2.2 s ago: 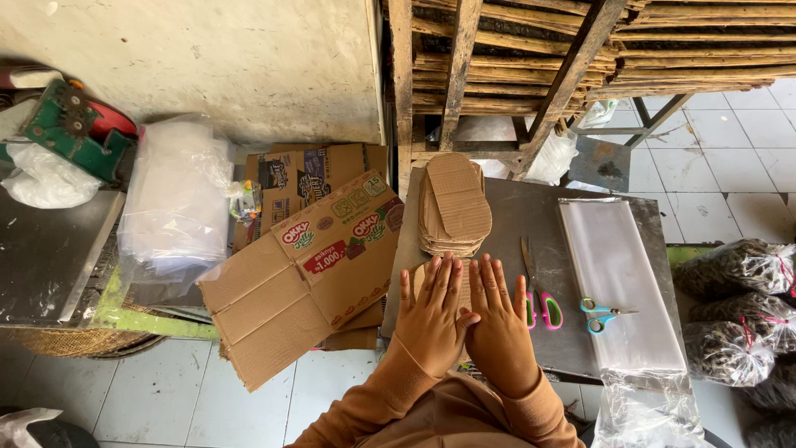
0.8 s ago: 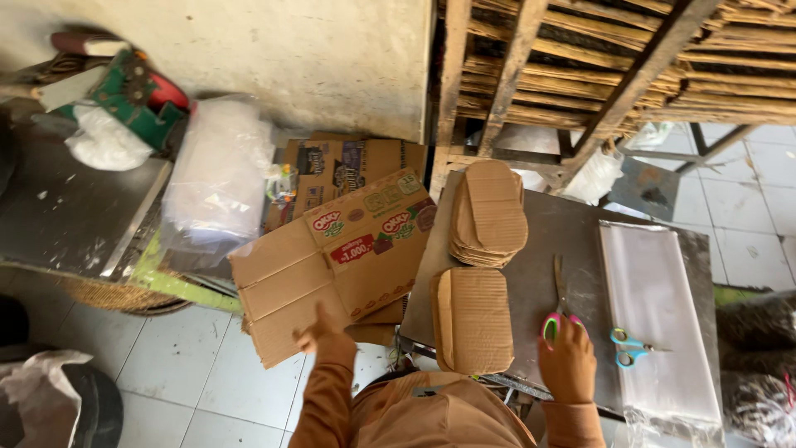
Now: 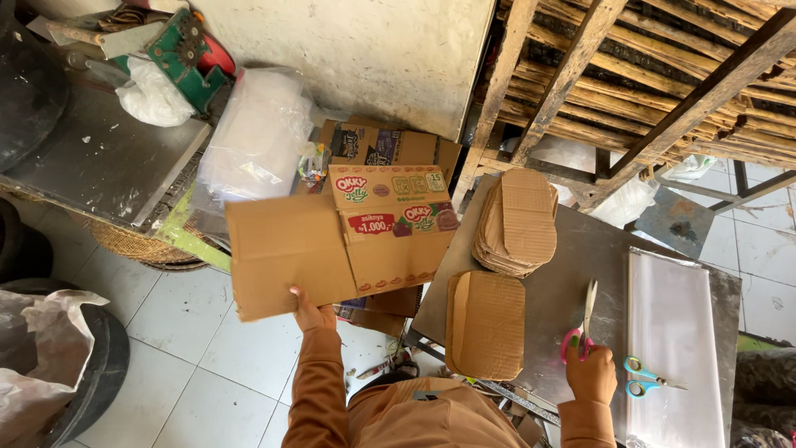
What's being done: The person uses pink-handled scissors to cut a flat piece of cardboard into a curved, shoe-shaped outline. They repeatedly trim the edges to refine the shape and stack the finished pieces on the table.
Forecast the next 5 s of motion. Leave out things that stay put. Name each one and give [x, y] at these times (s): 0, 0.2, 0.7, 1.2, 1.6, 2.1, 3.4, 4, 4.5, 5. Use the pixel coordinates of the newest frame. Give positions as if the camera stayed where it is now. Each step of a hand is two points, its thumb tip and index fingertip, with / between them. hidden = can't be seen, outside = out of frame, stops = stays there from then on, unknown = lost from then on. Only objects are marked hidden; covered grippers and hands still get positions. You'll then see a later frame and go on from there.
pink-handled scissors: [583, 329] [593, 337] [575, 315] [541, 310] [400, 287] [317, 268] [272, 230] [266, 220] [269, 221] [269, 211]
large creased cardboard sheet: [311, 249] [281, 205] [309, 144] [182, 160] [140, 181] [156, 206] [172, 228] [151, 230] [152, 229] [164, 232]
cardboard panel with Okky Jelly logo: hidden hidden [361, 142] [396, 143] [379, 151] [384, 191] [355, 215] [347, 214] [346, 213] [352, 216]
left hand: [285, 276]/[295, 263] [275, 268]/[275, 259] [290, 218]/[282, 208] [209, 256]/[193, 233] [130, 284]/[128, 264] [125, 284]/[129, 270] [159, 294]/[160, 288] [136, 292]/[149, 281] [138, 292]/[150, 280] [148, 299]/[156, 289]
right hand: [569, 334]/[595, 344] [582, 342]/[589, 343] [567, 339]/[575, 327] [522, 341]/[522, 315] [441, 309]/[385, 312] [346, 270]/[315, 295] [288, 232]/[265, 249] [279, 223]/[262, 244] [282, 227]/[270, 243] [276, 215]/[261, 226]

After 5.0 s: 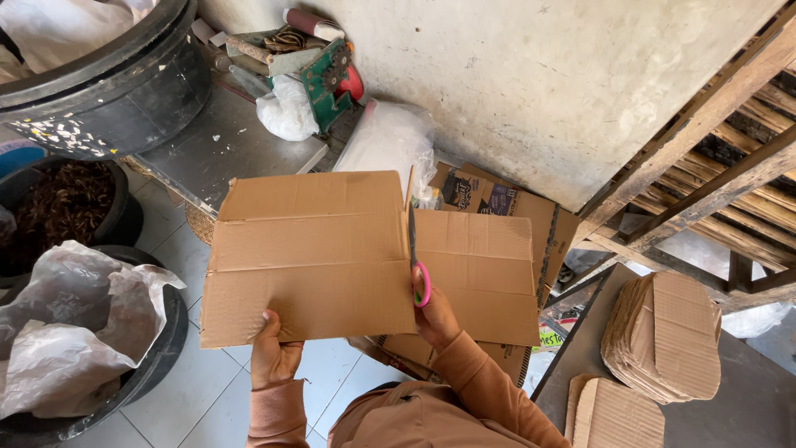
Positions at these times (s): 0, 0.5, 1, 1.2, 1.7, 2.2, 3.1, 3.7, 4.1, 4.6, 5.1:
pink-handled scissors: [417, 263] [474, 317] [567, 415] outside outside outside outside outside outside outside outside
large creased cardboard sheet: [311, 258] [349, 202] [551, 182] [640, 219] outside outside outside [775, 279] [792, 369] [791, 329] [639, 257]
cardboard panel with Okky Jelly logo: [475, 276] [496, 307] stops
left hand: [269, 312]/[277, 303] [321, 278]/[330, 262] [471, 260]/[483, 243] [530, 289]/[531, 266] [675, 371]/[679, 351] outside outside [625, 316]/[614, 305] [665, 287]/[659, 292] [655, 280]/[659, 271] [522, 281]/[529, 268]
right hand: [420, 267]/[396, 271] [476, 333]/[457, 318] [563, 441]/[541, 402] outside outside outside outside outside outside outside outside

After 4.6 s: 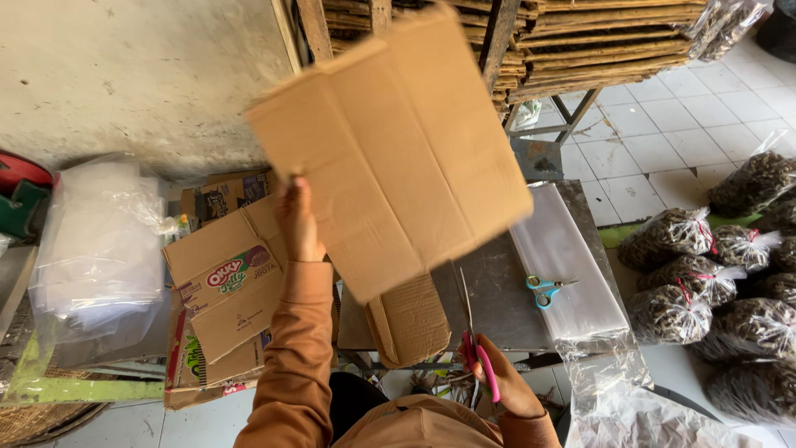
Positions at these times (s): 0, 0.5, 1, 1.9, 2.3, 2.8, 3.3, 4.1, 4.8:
pink-handled scissors: [474, 341] [446, 300] [419, 304] [443, 295] [457, 300] [477, 307] [678, 415] [548, 312] [510, 295]
large creased cardboard sheet: [392, 156] [299, 170] [263, 214] [310, 276] [388, 280] [326, 295] [529, 264] [560, 258] [539, 272]
rounded cardboard cutout: [410, 321] [410, 321] [410, 321] [400, 308] [403, 310] [408, 313] [662, 347] [491, 302] [486, 296]
left hand: [298, 180]/[303, 173] [224, 247]/[230, 234] [197, 293]/[196, 279] [326, 313]/[345, 305] [333, 316]/[352, 307] [333, 323]/[348, 309] [402, 265]/[413, 260] [453, 258]/[453, 256] [461, 290]/[457, 275]
right hand: [471, 365]/[461, 348] [435, 328]/[462, 312] [410, 327]/[439, 307] [425, 323]/[451, 308] [428, 329]/[448, 312] [451, 330]/[454, 319] [660, 393]/[688, 396] [519, 320]/[527, 316] [504, 309]/[524, 305]

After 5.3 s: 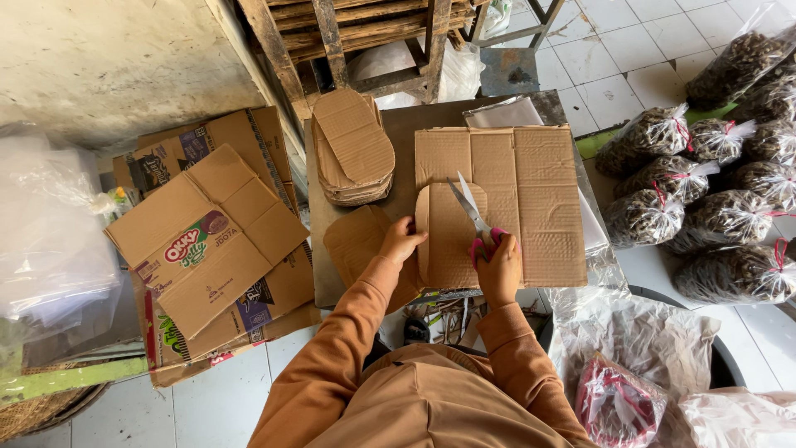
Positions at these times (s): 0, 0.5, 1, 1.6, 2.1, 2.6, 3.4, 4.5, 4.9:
pink-handled scissors: [481, 228] [482, 226] [436, 247] [503, 225] [590, 270] [639, 260] [610, 242] [507, 233] [508, 233]
large creased cardboard sheet: [501, 203] [501, 203] [501, 203] [501, 203] [490, 220] [529, 203] [518, 199] stops
rounded cardboard cutout: [453, 235] [448, 237] [408, 258] [375, 260] stops
rounded cardboard cutout: [364, 251] [370, 262] [345, 293] [294, 255] [411, 231] [457, 237] [471, 219] stops
left hand: [430, 228]/[426, 216] [355, 274]/[314, 262] [352, 330]/[348, 328] [298, 307]/[303, 307] [390, 271]/[394, 265] [429, 260]/[424, 254] [449, 236]/[428, 210] [446, 229]/[443, 234] [450, 232]/[439, 234]
right hand: [477, 244]/[497, 237] [476, 245]/[493, 238] [435, 264]/[453, 249] [493, 250]/[511, 246] [558, 285]/[578, 281] [600, 259]/[615, 264] [580, 255]/[608, 257] [504, 250]/[522, 243] [504, 252]/[521, 244]

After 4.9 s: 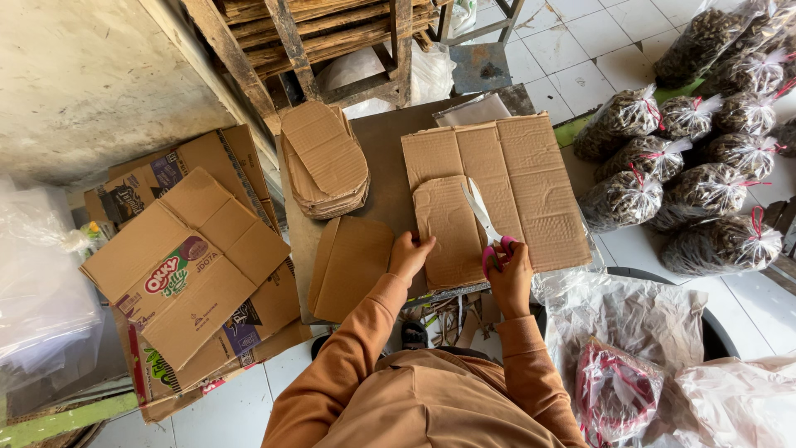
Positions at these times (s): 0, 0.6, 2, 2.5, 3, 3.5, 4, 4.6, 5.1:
pink-handled scissors: [491, 234] [507, 324] [504, 260] [494, 264] [489, 264] [489, 270] [491, 269] [496, 256] [487, 267]
large creased cardboard sheet: [498, 199] [517, 104] [405, 100] [389, 107] [386, 120] [385, 107] [397, 89] [422, 103] [430, 106]
rounded cardboard cutout: [449, 230] [486, 172] [448, 169] [429, 171] [427, 183] [424, 180] [429, 184] [427, 197] [415, 197]
left hand: [435, 237]/[424, 241] [468, 201]/[467, 190] [466, 218]/[467, 212] [448, 207]/[441, 218] [443, 226]/[446, 220] [441, 230]/[440, 233] [442, 229]/[439, 230] [427, 238]/[421, 233] [408, 236]/[402, 230]
right hand: [489, 253]/[505, 243] [495, 320]/[503, 313] [517, 279]/[477, 250] [499, 295]/[462, 271] [486, 299]/[460, 269] [481, 303]/[463, 281] [479, 298]/[467, 280] [487, 275]/[472, 271] [481, 298]/[463, 269]

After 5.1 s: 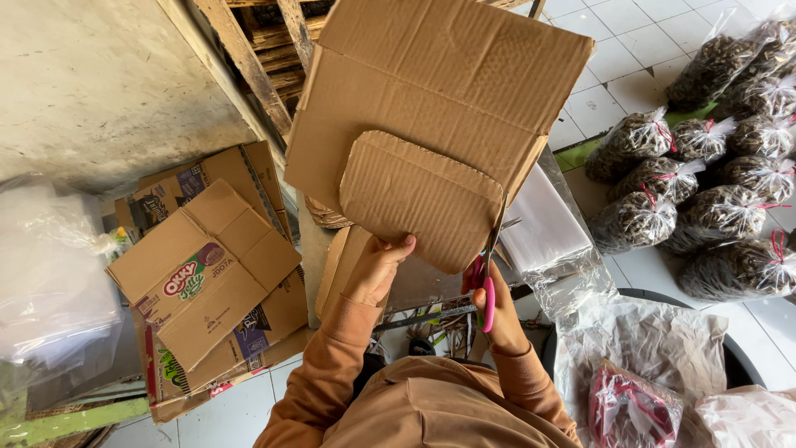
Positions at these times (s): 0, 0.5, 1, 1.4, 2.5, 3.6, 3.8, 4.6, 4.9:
pink-handled scissors: [488, 266] [492, 265] [500, 263] [497, 267] [478, 260] [475, 263] [473, 263] [472, 266] [471, 271]
large creased cardboard sheet: [435, 115] [441, 120] [451, 111] [462, 106] [479, 115] [461, 124] stops
rounded cardboard cutout: [420, 200] [422, 205] [417, 196] [405, 185] [401, 187] [403, 198] [400, 197] [396, 200] [401, 208]
left hand: [413, 238]/[407, 232] [412, 245]/[410, 231] [399, 238]/[399, 225] [387, 226]/[390, 207] [380, 219]/[351, 172] [382, 208]/[349, 188] [377, 209]/[350, 192] [377, 212]/[346, 190] [381, 215]/[345, 192]
right hand: [480, 295]/[466, 270] [488, 292]/[470, 277] [500, 296]/[483, 277] [491, 297]/[483, 286] [463, 286]/[472, 285] [461, 286]/[469, 290] [463, 287]/[468, 290] [460, 293]/[468, 291] [458, 291]/[463, 290]

